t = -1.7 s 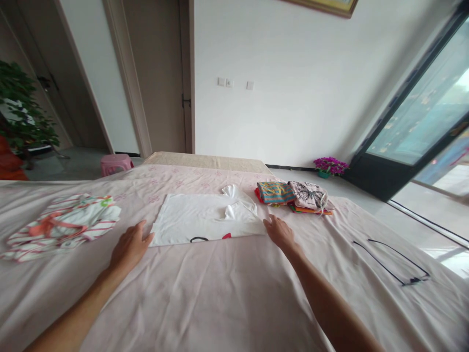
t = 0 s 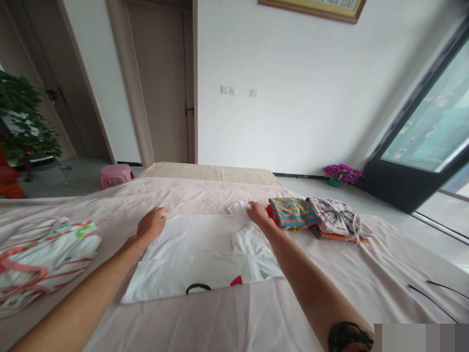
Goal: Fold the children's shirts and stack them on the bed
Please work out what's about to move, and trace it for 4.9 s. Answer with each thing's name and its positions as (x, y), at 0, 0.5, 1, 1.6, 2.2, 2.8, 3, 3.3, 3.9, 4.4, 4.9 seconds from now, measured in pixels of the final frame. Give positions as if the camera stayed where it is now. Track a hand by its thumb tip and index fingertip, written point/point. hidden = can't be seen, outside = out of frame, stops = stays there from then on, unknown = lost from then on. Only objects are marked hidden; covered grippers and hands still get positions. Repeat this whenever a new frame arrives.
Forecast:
white T-shirt with red and black CHINA print: (205, 251) (207, 251) (204, 261) (209, 266) (204, 267) (201, 266) (202, 261) (205, 265) (206, 266) (200, 268) (200, 268)
left hand: (163, 216)/(167, 210) (162, 216)/(163, 214) (147, 247)/(151, 243) (153, 260)/(162, 257) (237, 261)/(244, 264) (233, 263)/(242, 268) (223, 265)/(234, 264) (166, 258)/(178, 250) (150, 265)/(157, 263) (237, 263)/(232, 257) (240, 242)/(239, 243)
right hand: (249, 211)/(250, 205) (250, 206)/(249, 206) (268, 255)/(259, 251) (274, 267)/(261, 263) (268, 268)/(263, 272) (267, 263)/(259, 254) (263, 256)/(257, 253) (234, 258)/(230, 244) (244, 240)/(239, 240) (270, 260)/(264, 254) (271, 250)/(265, 250)

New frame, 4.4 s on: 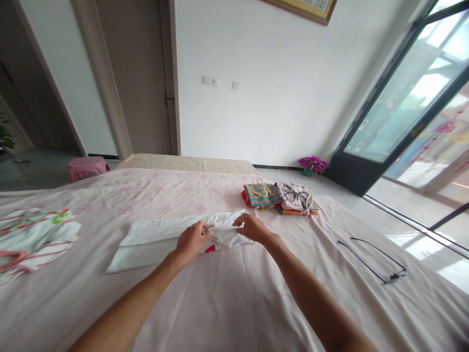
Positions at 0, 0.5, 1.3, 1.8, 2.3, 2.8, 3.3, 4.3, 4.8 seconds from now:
white T-shirt with red and black CHINA print: (180, 240) (179, 239) (191, 239) (195, 237) (196, 238) (181, 238) (182, 237) (210, 235) (214, 229)
left hand: (211, 233)/(208, 230) (214, 218)/(214, 219) (178, 239)/(187, 234) (189, 225)/(192, 223) (191, 235)/(193, 220) (139, 231)/(131, 220) (137, 234)/(125, 238) (205, 222)/(205, 218) (212, 234)/(213, 223)
right hand: (239, 231)/(234, 227) (239, 223)/(235, 223) (232, 239)/(225, 231) (224, 221)/(218, 214) (226, 225)/(228, 213) (214, 227)/(213, 213) (213, 235)/(211, 220) (219, 230)/(215, 223) (218, 233)/(216, 218)

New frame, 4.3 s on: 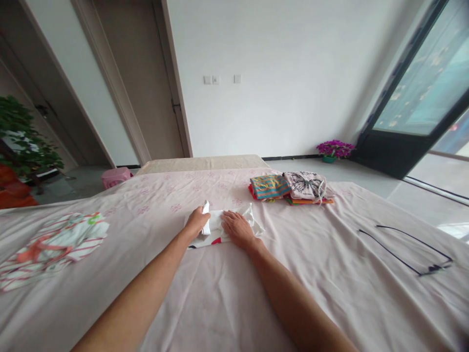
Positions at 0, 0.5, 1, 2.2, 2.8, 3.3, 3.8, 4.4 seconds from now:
white T-shirt with red and black CHINA print: (215, 228) (219, 222) (213, 227) (210, 227) (216, 234) (210, 236) stops
left hand: (210, 216)/(210, 213) (217, 227)/(218, 217) (197, 224)/(194, 221) (227, 234)/(230, 215) (207, 236)/(212, 224) (195, 223)/(197, 210) (209, 232)/(207, 217) (195, 258)/(203, 250)
right hand: (223, 223)/(220, 217) (222, 226)/(219, 212) (223, 226)/(221, 214) (224, 221)/(225, 219) (220, 220)/(217, 209) (230, 232)/(227, 227) (206, 228)/(203, 215) (227, 225)/(229, 218)

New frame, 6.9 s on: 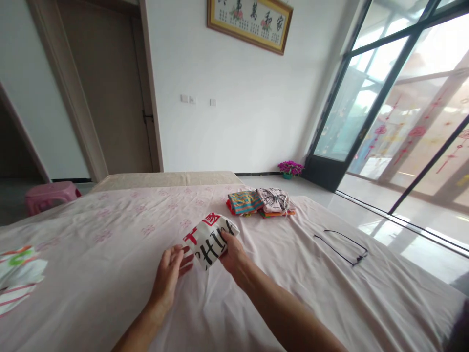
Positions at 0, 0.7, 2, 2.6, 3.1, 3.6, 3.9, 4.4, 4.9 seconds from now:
white T-shirt with red and black CHINA print: (220, 225) (244, 197) (243, 199) stops
white Daisy Duck tank top with orange trim: (16, 267) (16, 267) (16, 267) (16, 267) outside outside (97, 261) (144, 253) (148, 252)
left hand: (183, 250)/(181, 248) (175, 252)/(169, 244) (172, 254)/(175, 246) (170, 258)/(175, 253) outside (5, 254)/(9, 256) (145, 242)/(147, 233) (106, 266)/(107, 263) (104, 262)/(101, 249)

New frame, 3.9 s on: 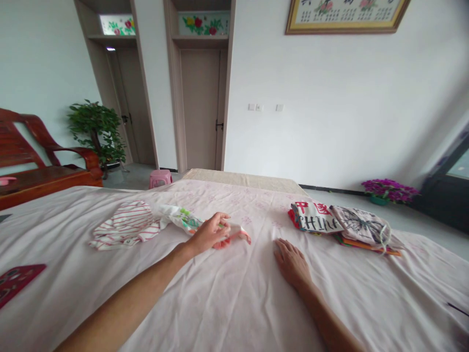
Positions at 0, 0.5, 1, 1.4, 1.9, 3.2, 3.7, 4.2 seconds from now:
white Daisy Duck tank top with orange trim: (199, 226) (217, 234) (221, 234) (219, 235) (218, 235) (238, 241) (222, 230) (243, 209)
left hand: (225, 224)/(225, 218) (194, 234)/(194, 231) (195, 230)/(194, 220) (190, 229)/(190, 230) (189, 231)/(188, 230) (209, 239)/(209, 238) (195, 180)/(193, 179) unknown
right hand: (278, 252)/(276, 242) (278, 251)/(276, 242) (279, 253)/(276, 243) (278, 253)/(275, 243) (253, 229)/(253, 227) (286, 248)/(282, 246) (287, 192)/(289, 198) (298, 227)/(295, 218)

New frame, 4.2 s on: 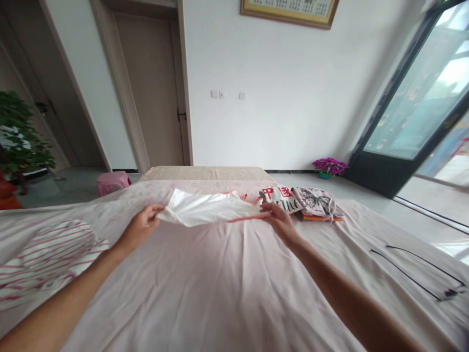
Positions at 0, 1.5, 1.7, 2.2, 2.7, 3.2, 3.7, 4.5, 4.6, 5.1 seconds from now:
white Daisy Duck tank top with orange trim: (209, 207) (209, 236) (210, 236) (207, 237) (212, 237) (213, 236) (210, 235) stops
right hand: (265, 216)/(261, 208) (224, 228)/(220, 218) (216, 230)/(217, 217) (241, 223)/(243, 213) stops

